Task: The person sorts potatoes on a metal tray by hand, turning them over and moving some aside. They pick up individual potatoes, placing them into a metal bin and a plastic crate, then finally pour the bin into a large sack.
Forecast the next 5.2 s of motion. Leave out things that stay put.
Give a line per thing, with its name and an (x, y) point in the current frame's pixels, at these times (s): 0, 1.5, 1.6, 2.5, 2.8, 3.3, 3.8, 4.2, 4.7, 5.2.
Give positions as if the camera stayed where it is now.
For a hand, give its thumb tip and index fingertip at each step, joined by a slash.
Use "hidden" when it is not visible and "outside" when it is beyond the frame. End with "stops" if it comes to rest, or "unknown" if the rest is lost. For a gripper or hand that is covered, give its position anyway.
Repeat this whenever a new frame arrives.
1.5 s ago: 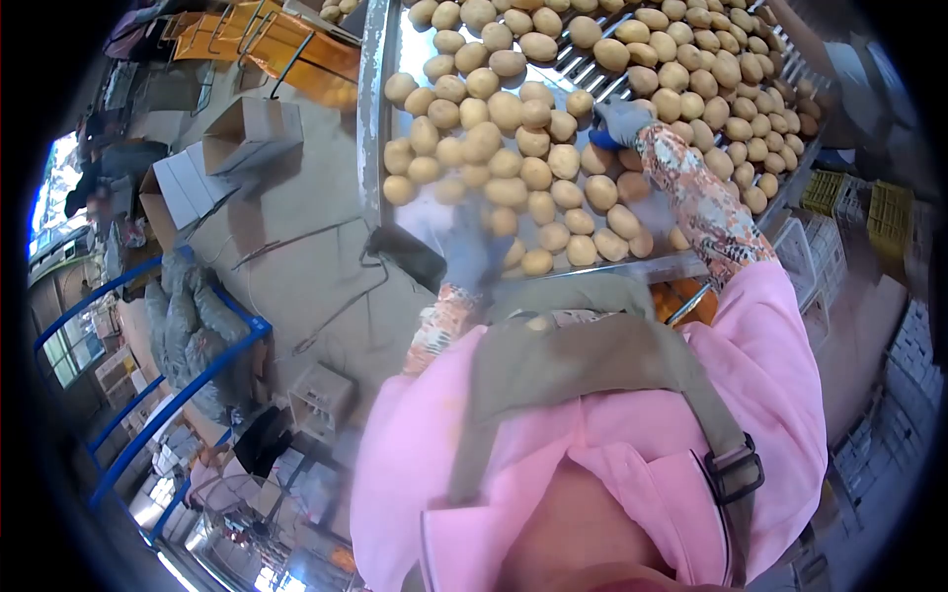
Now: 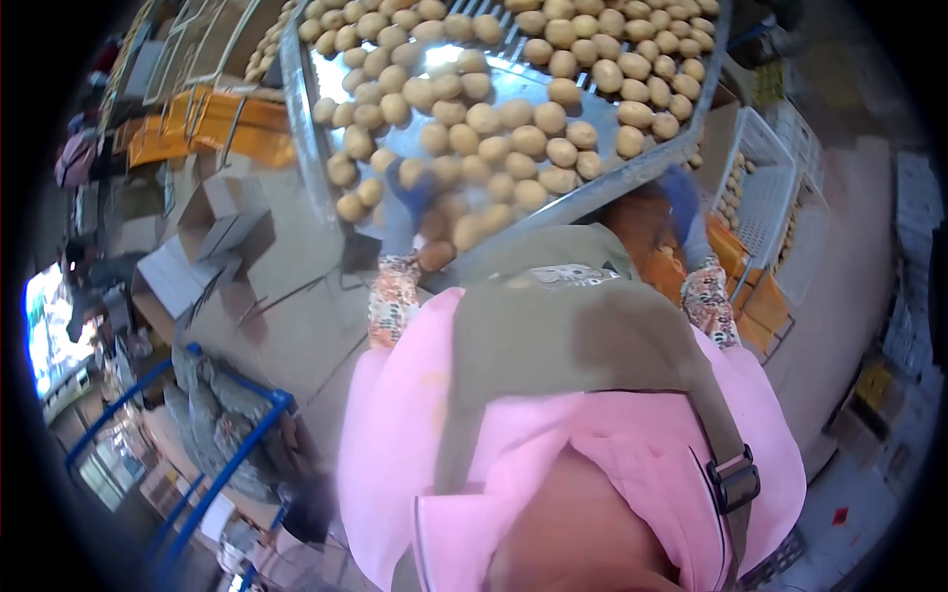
large lumpy potato: hidden (526, 178) (573, 164) hidden hidden hidden hidden hidden hidden hidden
oval yellow potato: hidden hidden hidden hidden hidden (495, 107) (530, 146) hidden hidden hidden
left hand: (429, 177)/(401, 158) (461, 185)/(465, 168) (457, 201)/(445, 182) (434, 275)/(416, 247) (400, 163)/(372, 143) (445, 198)/(423, 172) (440, 235)/(418, 208) (452, 172)/(429, 145) (464, 230)/(450, 204) (442, 138)/(408, 121)
right hand: (673, 188)/(672, 176) (523, 194)/(522, 152) (563, 192)/(567, 159) (576, 164)/(579, 135) (472, 198)/(472, 180) (456, 152)/(448, 124) (542, 175)/(536, 164) (658, 175)/(654, 169) (535, 15)/(538, 3) outside

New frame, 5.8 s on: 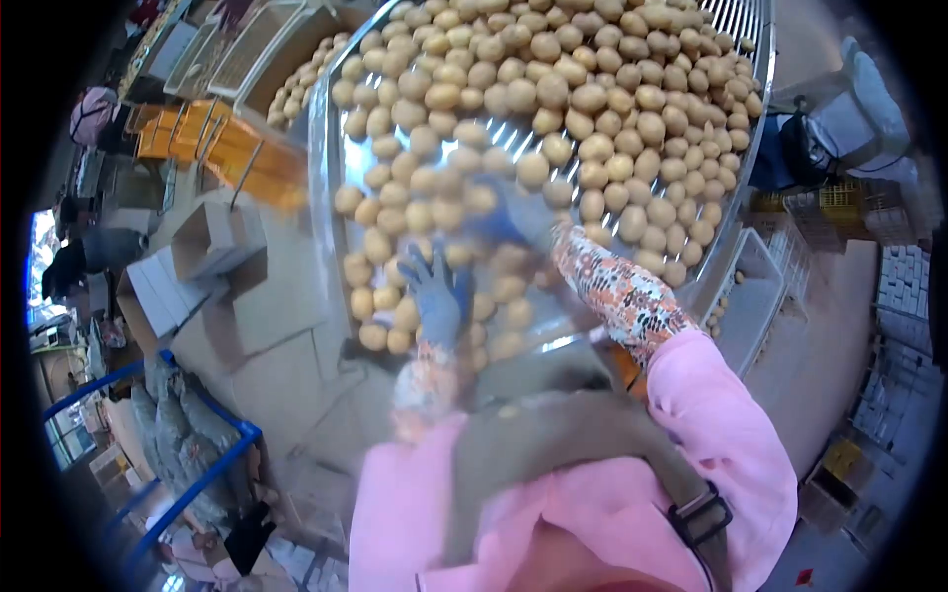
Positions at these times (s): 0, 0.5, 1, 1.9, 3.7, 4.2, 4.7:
blemished potato: hidden (548, 265) (568, 310) (568, 310) hidden hidden hidden
small yellow potato: hidden hidden hidden hidden (474, 353) (620, 330) hidden
left hand: (466, 264)/(438, 235) (457, 350)/(428, 326) (452, 366)/(426, 344) (421, 369)/(405, 355) (444, 355)/(436, 339) (458, 339)/(459, 322) (493, 327)/(481, 293)
right hand: (476, 199)/(476, 169) (541, 304)/(532, 273) (679, 376)/(681, 367) (478, 322)/(467, 295) (476, 347)/(478, 326) (608, 332)/(611, 311) (515, 302)/(516, 268)

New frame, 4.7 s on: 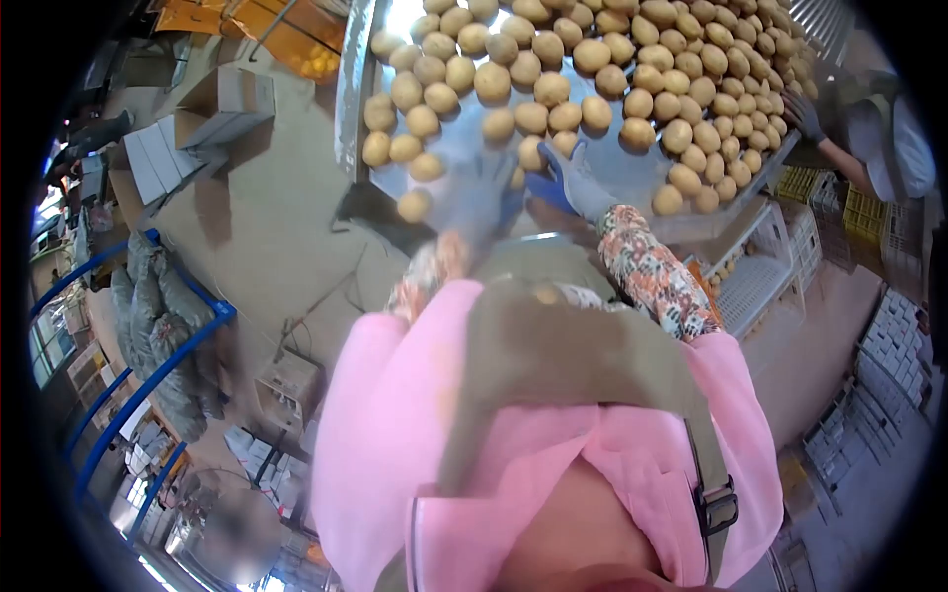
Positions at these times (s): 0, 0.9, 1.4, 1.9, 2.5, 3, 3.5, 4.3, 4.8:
round tan potato: hidden hidden (531, 151) (531, 151) (531, 151) (513, 150) (579, 169) (535, 183) (572, 198)
large yellow potato: hidden hidden (489, 147) (489, 147) (489, 147) (489, 147) (502, 109) (437, 198) (472, 199)
left hand: (517, 196)/(512, 157) (515, 79)/(499, 41) (512, 209)/(500, 169) (475, 236)/(443, 199) (452, 205)/(422, 176) (449, 202)/(424, 181) (500, 87)/(496, 67) (450, 206)/(451, 177) (484, 216)/(495, 184)
right hand: (547, 174)/(555, 140) (519, 72)/(517, 42) (562, 207)/(561, 174) (596, 217)/(594, 188) (599, 154)/(604, 131) (523, 159)/(511, 130) (571, 180)/(571, 154) (548, 165)/(517, 172) (580, 181)/(559, 172)

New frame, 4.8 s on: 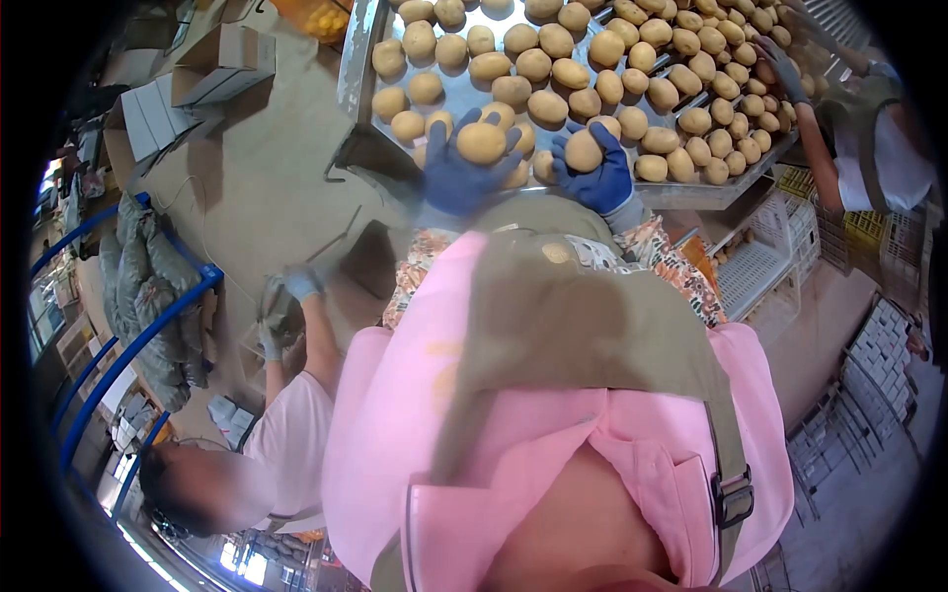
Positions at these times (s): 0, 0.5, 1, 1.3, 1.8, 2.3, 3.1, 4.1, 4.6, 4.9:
round tan potato: (584, 151) (690, 191) hidden hidden hidden hidden hidden hidden hidden hidden
large yellow potato: (480, 142) (433, 134) hidden hidden hidden hidden hidden hidden hidden hidden
left hand: (495, 152)/(508, 125) (441, 121)/(433, 115) (512, 154)/(514, 118) (448, 191)/(443, 156) (432, 119)/(415, 97) (420, 147)/(391, 132) (389, 207)/(390, 210) (383, 181)/(387, 189) (406, 157)/(401, 156) (422, 115)/(398, 98)
right hand: (593, 136)/(570, 127) (694, 181)/(688, 167) (529, 161)/(527, 136) (569, 164)/(557, 144) (568, 123)/(559, 106) (451, 200)/(430, 194) outside (550, 9)/(546, 20) (539, 3)/outside (533, 58)/(517, 41)

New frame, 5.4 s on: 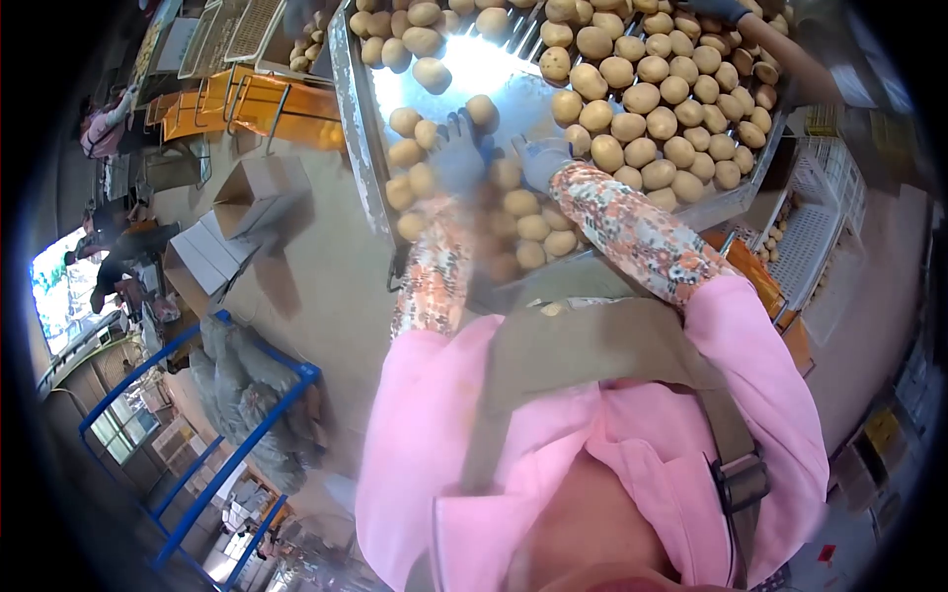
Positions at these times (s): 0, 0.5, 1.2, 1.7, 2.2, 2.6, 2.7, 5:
left hand: (489, 137)/(458, 109) (469, 228)/(463, 214) (590, 197)/(590, 173) (540, 245)/(531, 212) (503, 254)/(476, 229) (489, 255)/(465, 234) (488, 262)/(463, 241) (507, 217)/(500, 203)
right hand: (523, 162)/(519, 139) (508, 155)/(508, 140) (712, 292)/(707, 283) (607, 226)/(605, 206) (660, 220)/(655, 198) (571, 197)/(556, 179) (603, 193)/(591, 172) (584, 219)/(577, 207)

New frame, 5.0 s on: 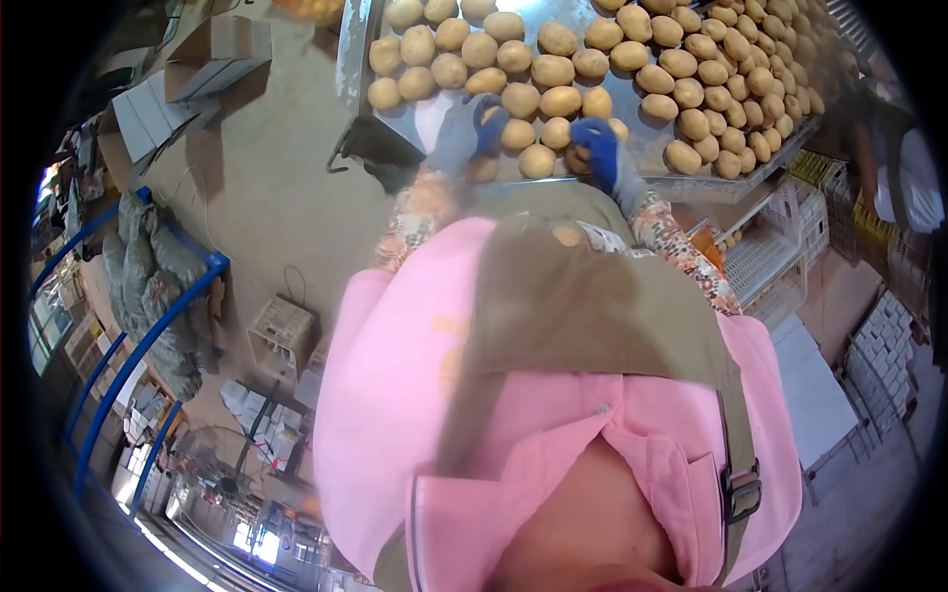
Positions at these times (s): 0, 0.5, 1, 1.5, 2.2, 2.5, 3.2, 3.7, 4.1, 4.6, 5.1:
round yellow potato: (581, 155) (631, 149) (629, 165) (693, 276) hidden hidden hidden hidden hidden hidden hidden
small yellow potato: (613, 132) (608, 137) (665, 199) (705, 253) hidden hidden hidden hidden hidden hidden hidden
round tan potato: hidden hidden hidden hidden hidden hidden (615, 130) (622, 134) (624, 122) (633, 126) (644, 131)
large yellow potato: hidden hidden hidden hidden hidden hidden (591, 76) (591, 76) (591, 76) (586, 40) (657, 92)
left hand: (499, 115)/(494, 99) (502, 80)/(498, 62) (560, 87)/(537, 51) (616, 112)/(613, 75) (463, 118)/(427, 90) (443, 45)/(410, 29) (520, 136)/(510, 96) (507, 144)/(494, 106) (513, 146)/(502, 108) unknown
right hand: (579, 145)/(574, 132) (621, 141)/(618, 122) (619, 142)/(609, 125) (685, 257)/(689, 243) (711, 67)/(721, 69) (625, 79)/(638, 68) (610, 133)/(610, 112) (642, 124)/(599, 130) (611, 128)/(613, 101) (580, 45)/(586, 38) (699, 112)/(655, 87)

